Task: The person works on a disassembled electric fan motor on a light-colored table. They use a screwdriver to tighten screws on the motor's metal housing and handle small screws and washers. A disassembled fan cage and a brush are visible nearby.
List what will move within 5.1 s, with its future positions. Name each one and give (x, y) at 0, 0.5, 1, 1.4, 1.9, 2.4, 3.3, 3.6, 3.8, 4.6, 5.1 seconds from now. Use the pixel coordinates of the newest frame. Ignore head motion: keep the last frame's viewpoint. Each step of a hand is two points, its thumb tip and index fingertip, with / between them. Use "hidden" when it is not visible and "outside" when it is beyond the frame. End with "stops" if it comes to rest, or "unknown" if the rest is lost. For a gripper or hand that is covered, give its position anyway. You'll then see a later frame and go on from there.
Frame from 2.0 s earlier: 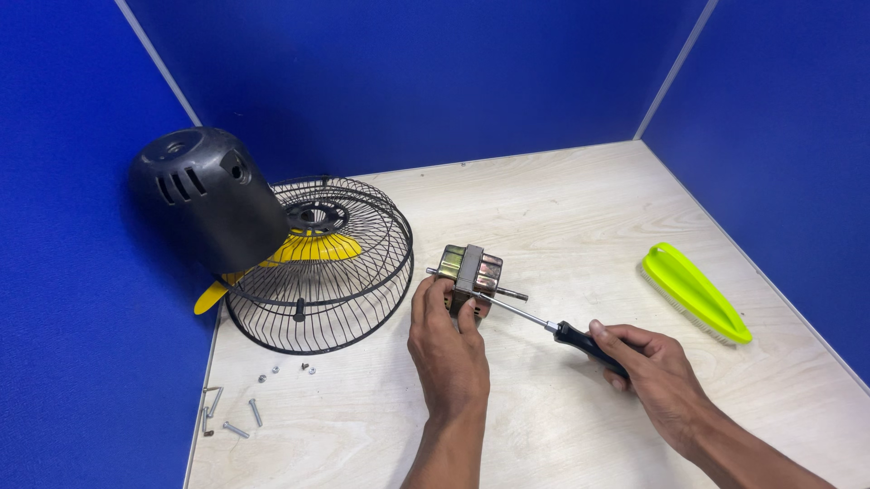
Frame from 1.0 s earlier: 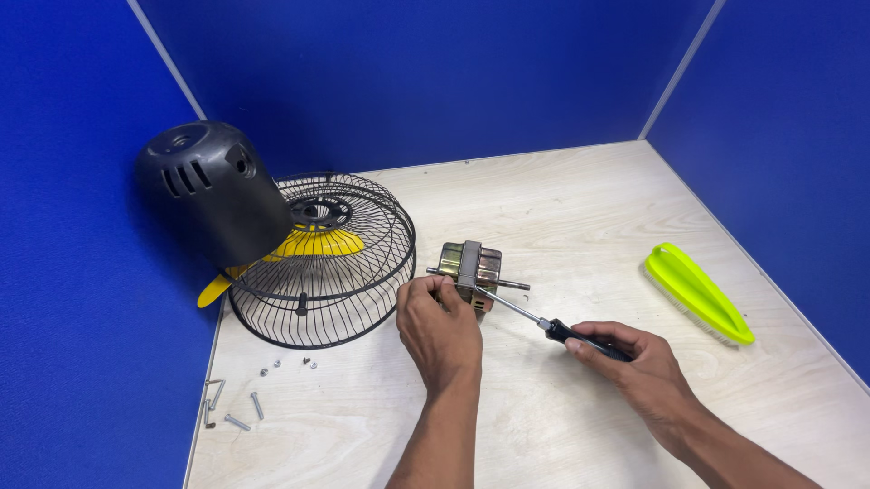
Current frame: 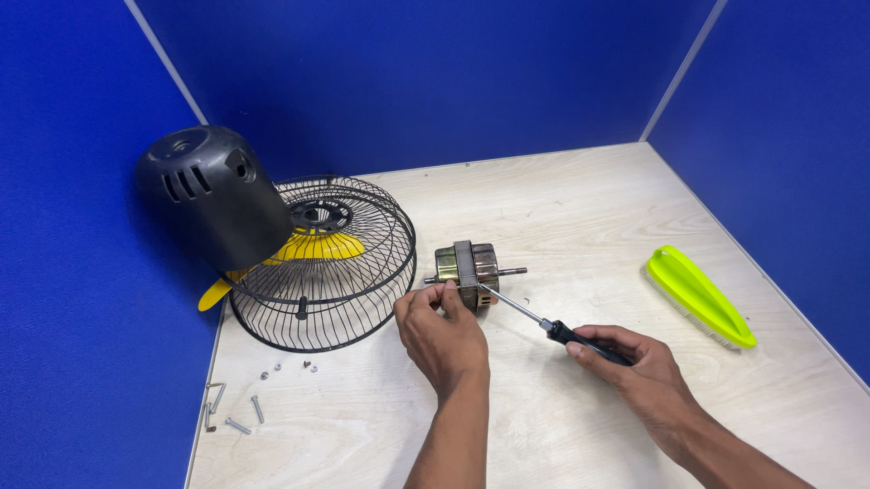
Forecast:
black-handled screwdriver: (560, 333) (560, 334) (560, 334) (561, 333) (564, 323) (564, 315) (562, 321) (559, 323) (560, 321) (560, 316) (562, 313)
right hand: (568, 349)/(574, 350) (569, 352)/(573, 349) (569, 359)/(577, 346) (572, 360)/(577, 349) (610, 334)/(616, 323) (615, 307)/(598, 327) (597, 340)/(599, 327) (595, 349)/(596, 333) (607, 316)/(588, 332) (624, 310)/(614, 344) (634, 307)/(602, 328)

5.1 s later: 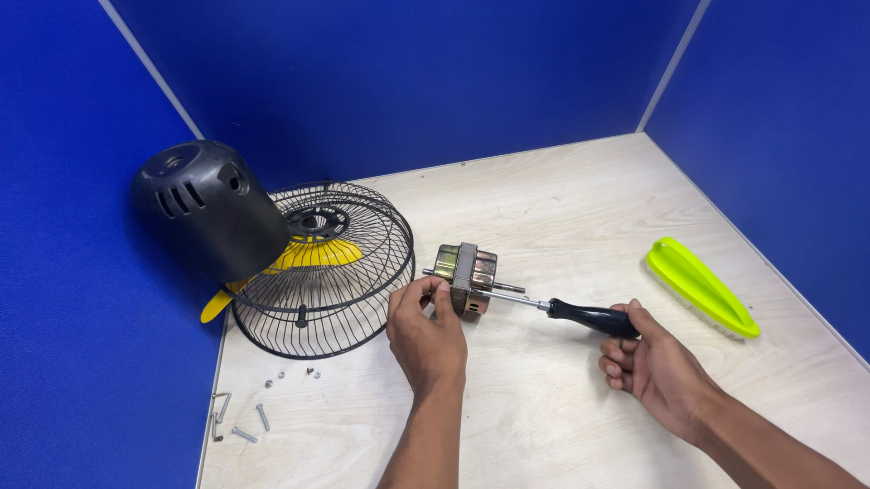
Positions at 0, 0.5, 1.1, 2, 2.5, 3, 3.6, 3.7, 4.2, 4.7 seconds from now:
left hand: (443, 291)/(446, 291) (445, 292)/(445, 291) (443, 291)/(446, 292) (445, 292)/(447, 292) (449, 289)/(450, 292) (484, 299)/(449, 292) (471, 300)/(453, 296) stops
right hand: (631, 300)/(601, 323) (633, 315)/(608, 324) (625, 317)/(616, 336) (634, 300)/(619, 333) (641, 313)/(611, 331) (635, 317)/(596, 323) (634, 308)/(608, 330) (639, 320)/(603, 324) (632, 310)/(605, 317) (629, 312)/(607, 325)

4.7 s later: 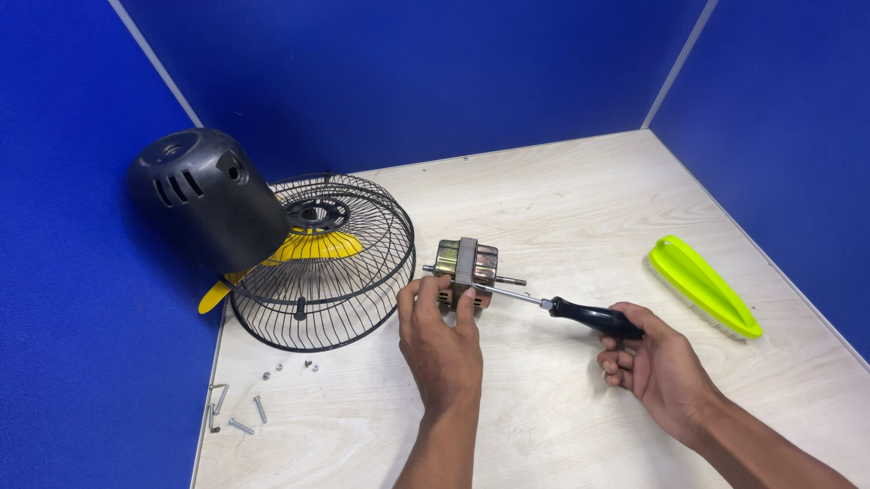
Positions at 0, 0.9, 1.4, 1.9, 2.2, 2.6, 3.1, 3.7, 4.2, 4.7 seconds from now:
black-handled screwdriver: (561, 307) (567, 302) (567, 295) (565, 302) (562, 300) (565, 292) (565, 295) (564, 279) (562, 268) (562, 269)
right hand: (630, 309)/(608, 321) (628, 290)/(609, 308) (633, 285)/(612, 287) (632, 284)/(626, 326) (632, 291)/(622, 306) (643, 285)/(630, 308) (642, 292)/(627, 316) (634, 261)/(624, 277) (647, 249)/(613, 265) (636, 258)/(620, 248)

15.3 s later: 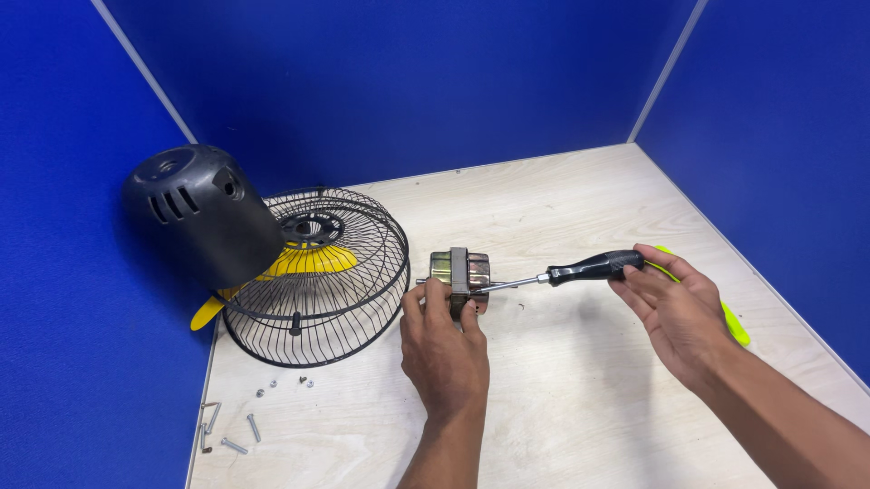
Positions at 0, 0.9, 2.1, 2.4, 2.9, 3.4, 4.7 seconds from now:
right hand: (627, 269)/(631, 249) (629, 271)/(639, 254) (629, 264)/(631, 257) (632, 267)/(630, 260) (633, 267)/(630, 260) (626, 275)/(627, 260) (631, 286)/(630, 279)

